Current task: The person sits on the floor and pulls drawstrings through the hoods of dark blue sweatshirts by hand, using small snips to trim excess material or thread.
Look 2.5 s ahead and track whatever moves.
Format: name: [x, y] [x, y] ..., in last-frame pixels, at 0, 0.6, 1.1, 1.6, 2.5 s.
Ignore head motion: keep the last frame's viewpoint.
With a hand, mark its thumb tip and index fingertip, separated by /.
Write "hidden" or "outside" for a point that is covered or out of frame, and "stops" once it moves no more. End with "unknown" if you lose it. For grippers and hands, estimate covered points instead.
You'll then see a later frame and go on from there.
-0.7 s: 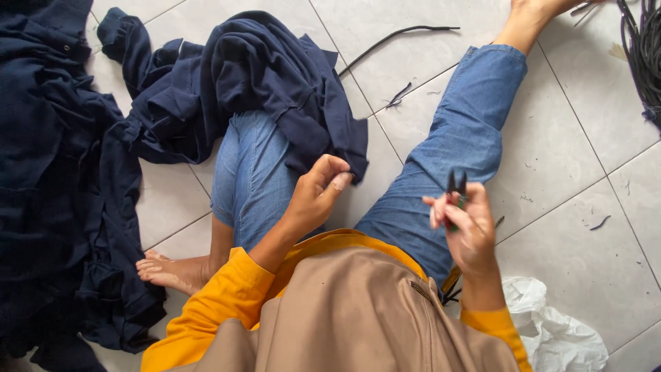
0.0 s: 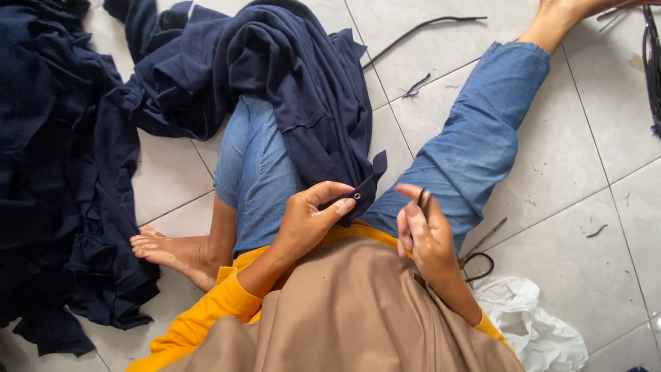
dark blue hooded sweatshirt: [274, 83] [290, 87] [291, 87] [293, 91] [298, 89]
green-handled thread snips: [421, 205] [385, 236] [382, 237] stops
left hand: [354, 205]/[356, 188] [355, 209]/[357, 198] stops
right hand: [413, 203]/[397, 189] [377, 211]/[357, 233] stops

